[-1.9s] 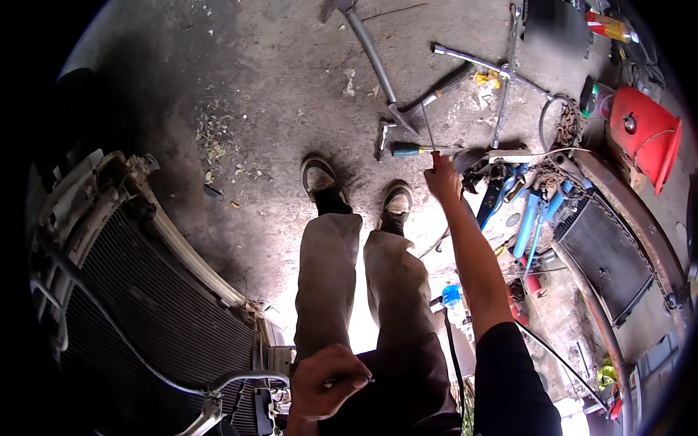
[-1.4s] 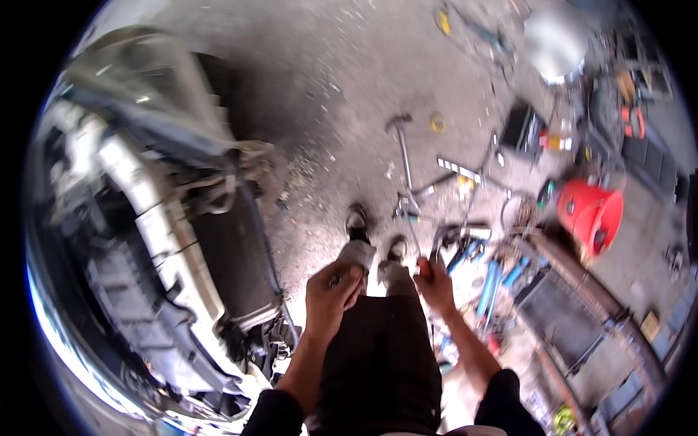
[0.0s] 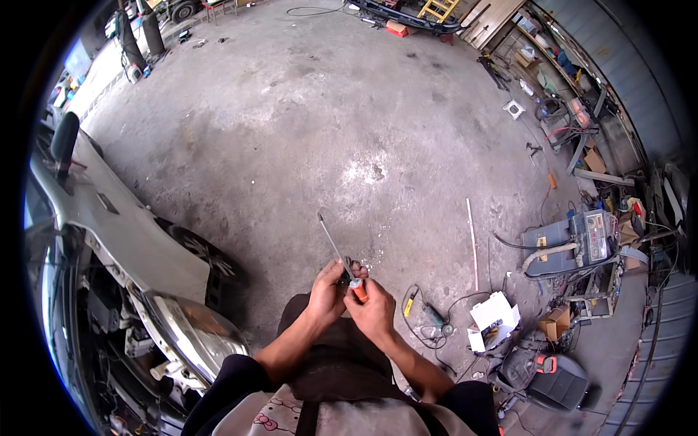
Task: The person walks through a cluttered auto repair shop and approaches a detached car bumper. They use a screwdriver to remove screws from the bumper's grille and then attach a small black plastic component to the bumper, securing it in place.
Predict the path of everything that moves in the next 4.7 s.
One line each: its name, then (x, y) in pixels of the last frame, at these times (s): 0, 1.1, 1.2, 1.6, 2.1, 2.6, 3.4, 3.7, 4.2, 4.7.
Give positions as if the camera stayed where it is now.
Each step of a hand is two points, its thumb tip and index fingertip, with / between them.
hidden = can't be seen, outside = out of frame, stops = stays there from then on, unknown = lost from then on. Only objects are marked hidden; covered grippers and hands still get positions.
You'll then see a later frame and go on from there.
orange-handled screwdriver: (346, 265) (416, 58) (416, 48) (404, 17) outside outside outside outside outside outside
small metal screws: (348, 268) (412, 60) (411, 50) (399, 14) outside outside outside outside outside outside
left hand: (340, 261)/(350, 264) (411, 56)/(414, 59) (410, 46)/(412, 49) (395, 11)/(397, 14) outside outside outside outside outside outside
right hand: (348, 290)/(359, 287) (415, 57)/(418, 58) (413, 48)/(416, 49) (403, 17)/(405, 19) outside outside outside outside outside outside

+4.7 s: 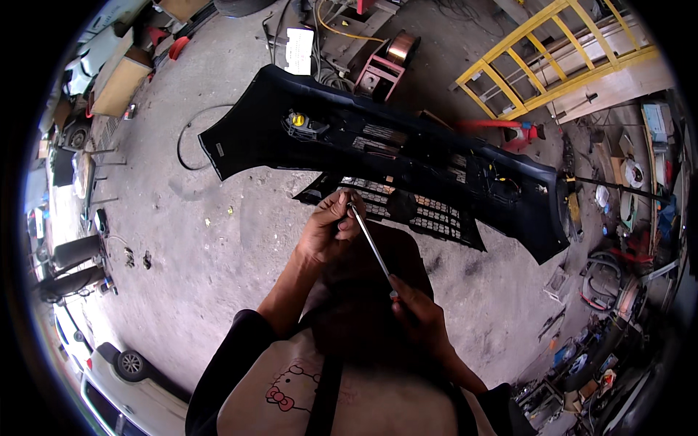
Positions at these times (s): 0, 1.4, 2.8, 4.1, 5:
orange-handled screwdriver: (377, 257) (408, 219) (419, 174) (412, 168) (411, 166)
left hand: (339, 196)/(350, 203) (393, 199)/(392, 204) (409, 195)/(411, 197) (406, 195)/(404, 198) (406, 195)/(403, 198)
right hand: (396, 307)/(394, 277) (415, 233)/(416, 229) (427, 165)/(427, 165) (414, 145)/(414, 143) (414, 147)/(414, 148)

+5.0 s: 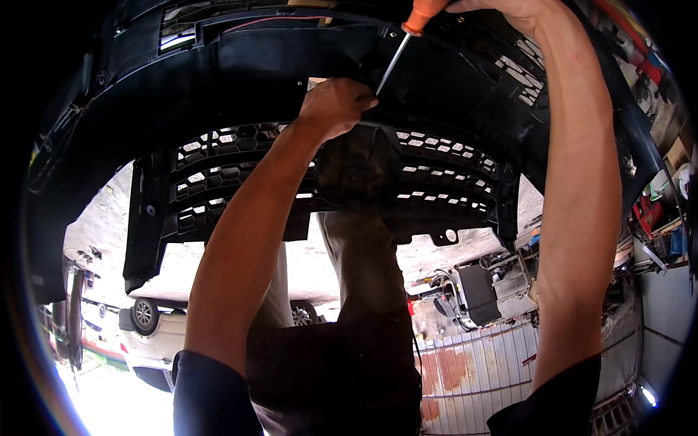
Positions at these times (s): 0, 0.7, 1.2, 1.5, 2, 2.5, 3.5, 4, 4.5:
orange-handled screwdriver: (406, 40) (433, 48) (424, 50) (421, 47) (421, 46) (436, 53) (449, 59) (468, 61) (445, 55)
left hand: (378, 100)/(369, 102) (381, 102)/(373, 105) (383, 103)/(371, 104) (377, 107)/(368, 110) (388, 105)/(372, 108) (376, 104)/(365, 109) (378, 106)/(370, 105) (397, 104)/(387, 101) (384, 104)/(376, 102)
right hand: outside outside outside outside outside outside/(491, 2) (507, 3)/(507, 16) (527, 16)/(526, 25) (505, 2)/(507, 4)

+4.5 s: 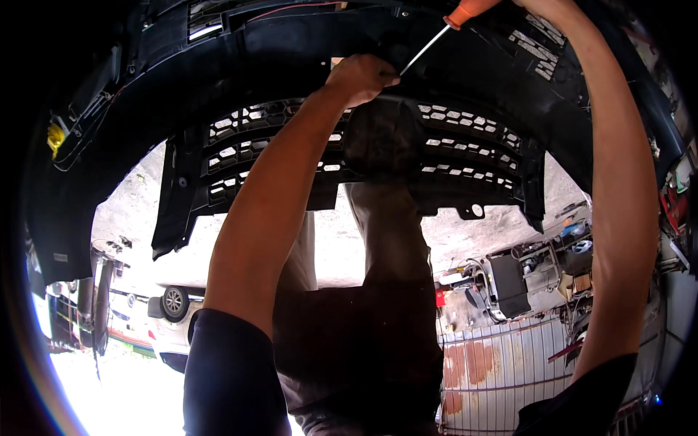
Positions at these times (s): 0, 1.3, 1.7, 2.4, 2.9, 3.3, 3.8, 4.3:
orange-handled screwdriver: (446, 28) hidden (459, 24) (457, 26) (463, 27) (463, 25) (457, 25) (452, 19)
left hand: (399, 79)/(392, 80) (407, 75)/(401, 69) (405, 73)/(400, 68) (404, 74)/(400, 70) stops

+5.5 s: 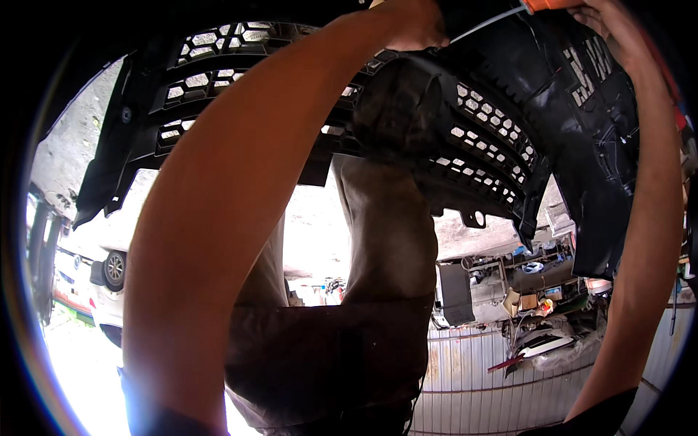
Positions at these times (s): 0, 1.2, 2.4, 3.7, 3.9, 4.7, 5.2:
orange-handled screwdriver: (515, 11) (377, 196) (87, 215) (271, 184) (296, 193) (351, 227) (398, 238)
left hand: (440, 44)/(427, 44) (202, 123)/(239, 154) (101, 222)/(122, 238) (111, 203)/(115, 224) (114, 199)/(122, 209) (105, 197)/(115, 199) (348, 244)/(351, 226)
right hand: outside (459, 159)/(445, 157) (111, 296)/(78, 240) (298, 276)/(320, 241) (321, 276)/(344, 252) (349, 286)/(370, 274) (381, 298)/(390, 280)

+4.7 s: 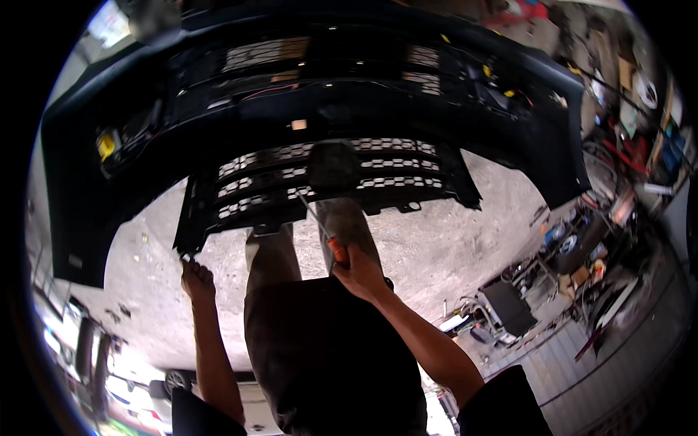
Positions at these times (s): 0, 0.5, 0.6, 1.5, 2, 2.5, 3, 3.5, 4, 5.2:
orange-handled screwdriver: (325, 230) (350, 226) (355, 224) (362, 241) (338, 246) (281, 269) (267, 286) (246, 296) (221, 366) (377, 373)
black car bumper with grille: (316, 112) (316, 112) (316, 112) (316, 112) (316, 112) (316, 112) (316, 109) (311, 111) (292, 134) (248, 199)
left hand: (183, 258)/(191, 258) (318, 228)/(322, 226) (347, 229)/(348, 229) (385, 238)/(383, 244) (357, 245)/(346, 257) (264, 235)/(282, 253) (254, 259)/(267, 283) (230, 266)/(246, 290) (191, 350)/(223, 362) (359, 378)/(370, 374)
right hand: (336, 263)/(348, 256) (356, 265)/(361, 255) (364, 263)/(368, 252) (390, 229)/(375, 235) (355, 237)/(336, 252) (329, 244)/(331, 241) (328, 191)/(329, 186) (330, 202)/(329, 196) (349, 230)/(337, 198) (412, 323)/(407, 301)

